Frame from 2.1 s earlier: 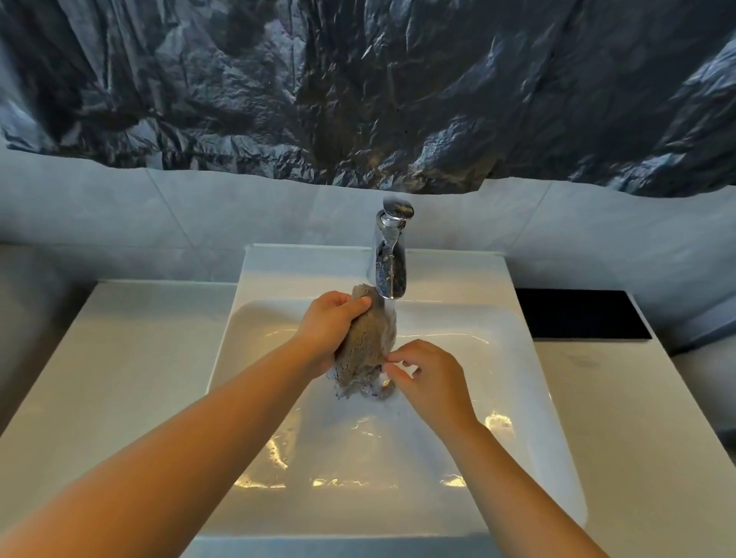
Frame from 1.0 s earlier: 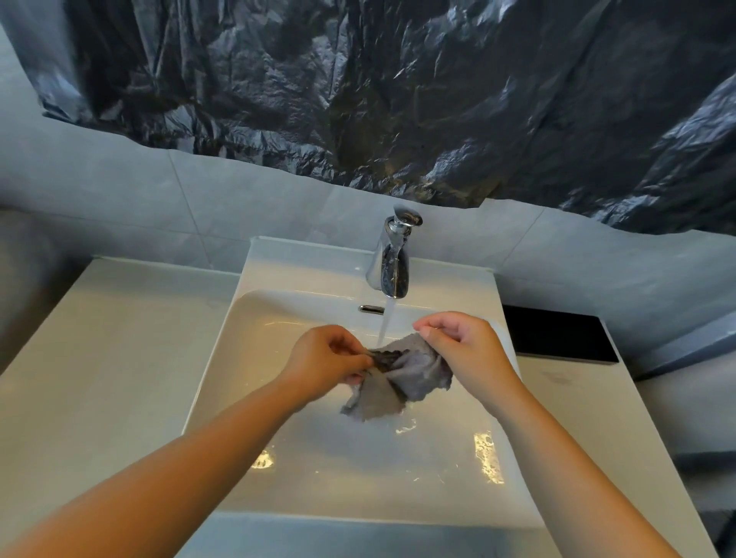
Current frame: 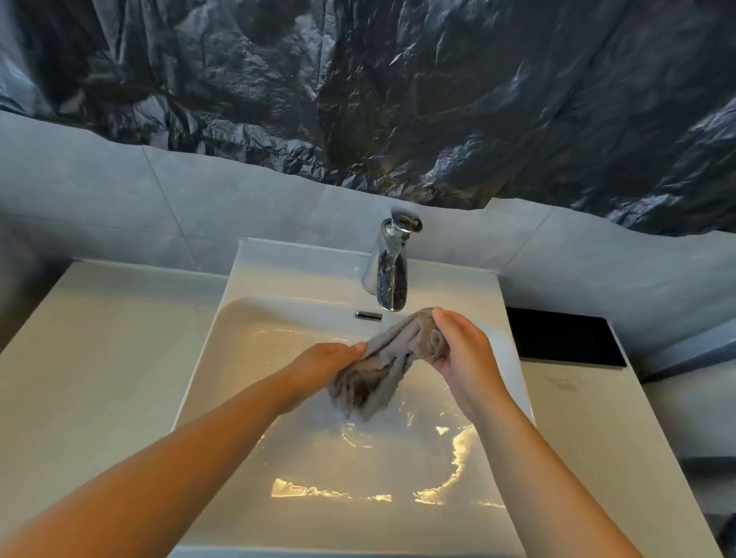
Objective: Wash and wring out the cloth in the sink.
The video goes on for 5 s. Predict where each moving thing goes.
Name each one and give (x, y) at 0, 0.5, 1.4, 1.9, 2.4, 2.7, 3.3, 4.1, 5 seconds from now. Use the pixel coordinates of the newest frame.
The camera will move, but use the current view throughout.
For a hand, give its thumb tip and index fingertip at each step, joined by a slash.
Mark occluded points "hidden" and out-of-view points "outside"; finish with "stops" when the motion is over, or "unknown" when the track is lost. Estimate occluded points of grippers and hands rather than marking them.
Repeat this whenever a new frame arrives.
gray cloth: (383, 362) (380, 380) (387, 375) (376, 365) (383, 368) (375, 373) (371, 362) (373, 358) (371, 370)
left hand: (367, 340)/(367, 370) (386, 337)/(401, 354) (377, 347)/(405, 387) (368, 326)/(384, 366) (365, 352)/(351, 341) (353, 326)/(359, 344) (362, 324)/(374, 340) (355, 324)/(375, 343) (353, 323)/(364, 346)
right hand: (434, 311)/(419, 315) (397, 330)/(388, 329) (418, 308)/(399, 317) (382, 324)/(381, 333) (409, 335)/(399, 340) (389, 350)/(380, 351) (384, 331)/(371, 337) (387, 319)/(373, 335) (385, 324)/(366, 342)

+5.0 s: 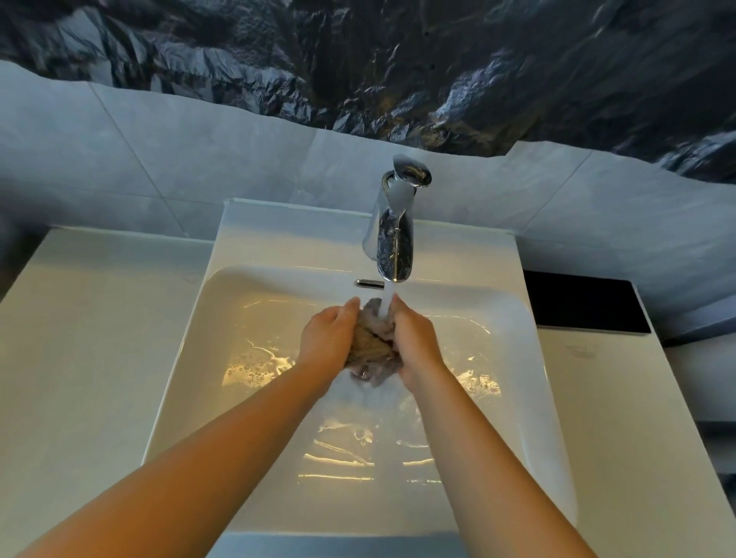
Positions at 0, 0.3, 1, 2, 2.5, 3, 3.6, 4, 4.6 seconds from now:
gray cloth: (373, 344) (342, 355) (261, 396) (310, 417) (342, 393) (383, 371) (407, 302) (362, 463) (376, 422)
left hand: (352, 294)/(365, 318) (318, 312)/(316, 339) (271, 312)/(266, 325) (261, 357)/(261, 340) (261, 316)/(262, 294) (292, 287)/(294, 284) (268, 245)/(278, 243) (268, 481)/(269, 492) (302, 355)/(313, 356)
right hand: (389, 294)/(368, 314) (448, 239)/(454, 205) (370, 318)/(359, 289) (403, 400)/(409, 386) (454, 374)/(483, 373) (503, 365)/(514, 369) (585, 317)/(544, 304) (472, 511)/(489, 536) (460, 409)/(464, 425)

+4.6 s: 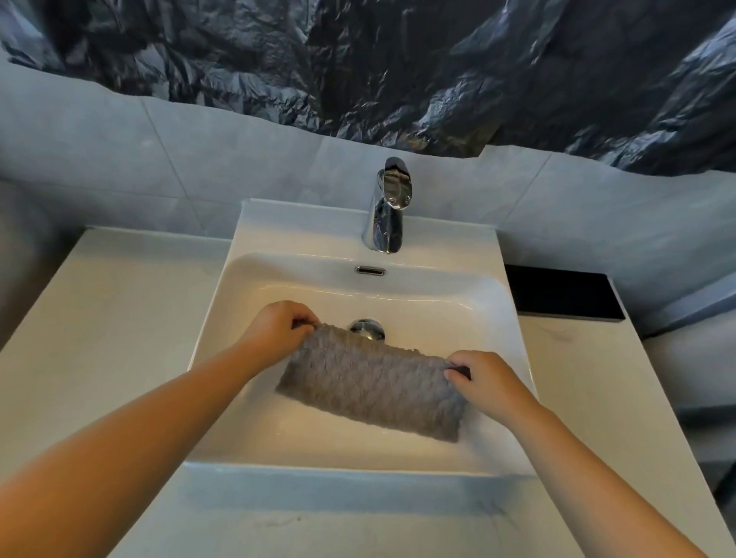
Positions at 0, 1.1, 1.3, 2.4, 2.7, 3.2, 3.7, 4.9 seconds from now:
gray cloth: (374, 383) (371, 372) (371, 360) (365, 361) (369, 356) (360, 351) (340, 361) (366, 300)
left hand: (310, 326)/(320, 327) (310, 321)/(303, 320) (307, 311)/(301, 309) (366, 340)/(363, 326) (358, 335)/(367, 324) (323, 347)/(329, 331) (310, 348)/(316, 335) (363, 284)/(357, 260)
right hand: (447, 372)/(451, 385) (427, 388)/(457, 392) (442, 388)/(468, 389) (405, 321)/(387, 325) (387, 335)/(373, 323) (389, 340)/(405, 332) (371, 346)/(354, 332) (409, 305)/(382, 307)

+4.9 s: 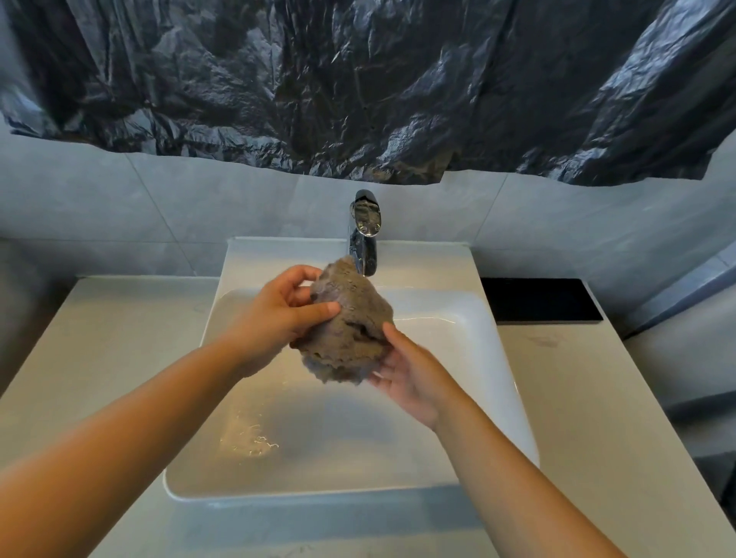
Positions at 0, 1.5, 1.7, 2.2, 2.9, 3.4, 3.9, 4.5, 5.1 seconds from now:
gray cloth: (346, 322) (375, 352) (374, 343) (362, 346) (375, 349) (377, 351) (378, 358) (379, 368) (378, 372)
left hand: (339, 307)/(334, 286) (365, 360)/(360, 338) (378, 354)/(373, 336) (381, 375)/(374, 361) (372, 359)/(366, 332) (387, 338)/(390, 385) (390, 378)/(362, 384) (381, 378)/(358, 372) (379, 382)/(359, 374)
right hand: (386, 323)/(364, 328) (379, 326)/(375, 346) (386, 303)/(389, 289) (385, 297)/(371, 323) (382, 332)/(386, 352) (408, 322)/(392, 301) (384, 323)/(381, 357) (386, 339)/(395, 365) (386, 346)/(389, 370)

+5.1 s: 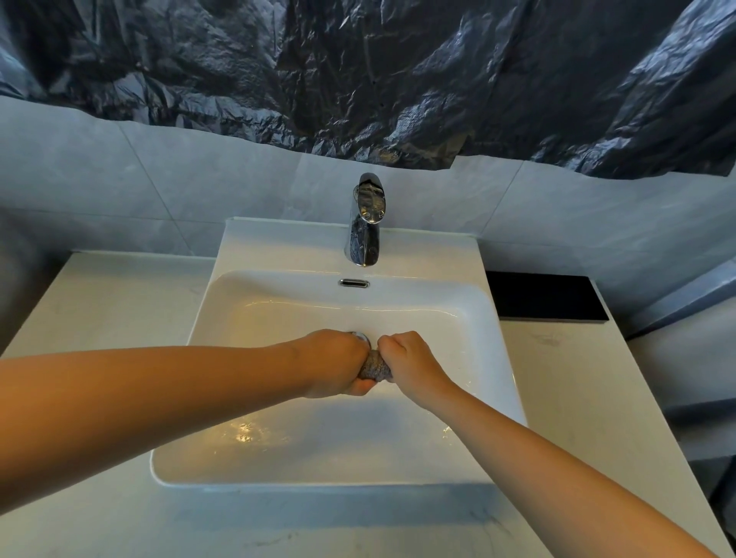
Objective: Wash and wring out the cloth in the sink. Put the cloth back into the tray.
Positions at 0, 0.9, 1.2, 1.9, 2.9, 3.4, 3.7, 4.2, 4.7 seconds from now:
gray cloth: (375, 365) (380, 379) (373, 372) (334, 375) (616, 458) outside (717, 428) (609, 297) (570, 296)
left hand: (375, 375)/(355, 366) (393, 405)/(371, 386) (370, 390)/(356, 401) (320, 332)/(314, 357) (605, 405)/(596, 412) (623, 475)/(620, 462) (557, 439)/(567, 439) (552, 349)/(557, 346) (548, 336)/(549, 333)
right hand: (384, 338)/(386, 364) (401, 341)/(394, 369) (417, 349)/(403, 335) (394, 371)/(381, 349) (664, 442)/(614, 429) outside (720, 422)/(723, 413) (607, 290)/(609, 279) (580, 295)/(581, 283)

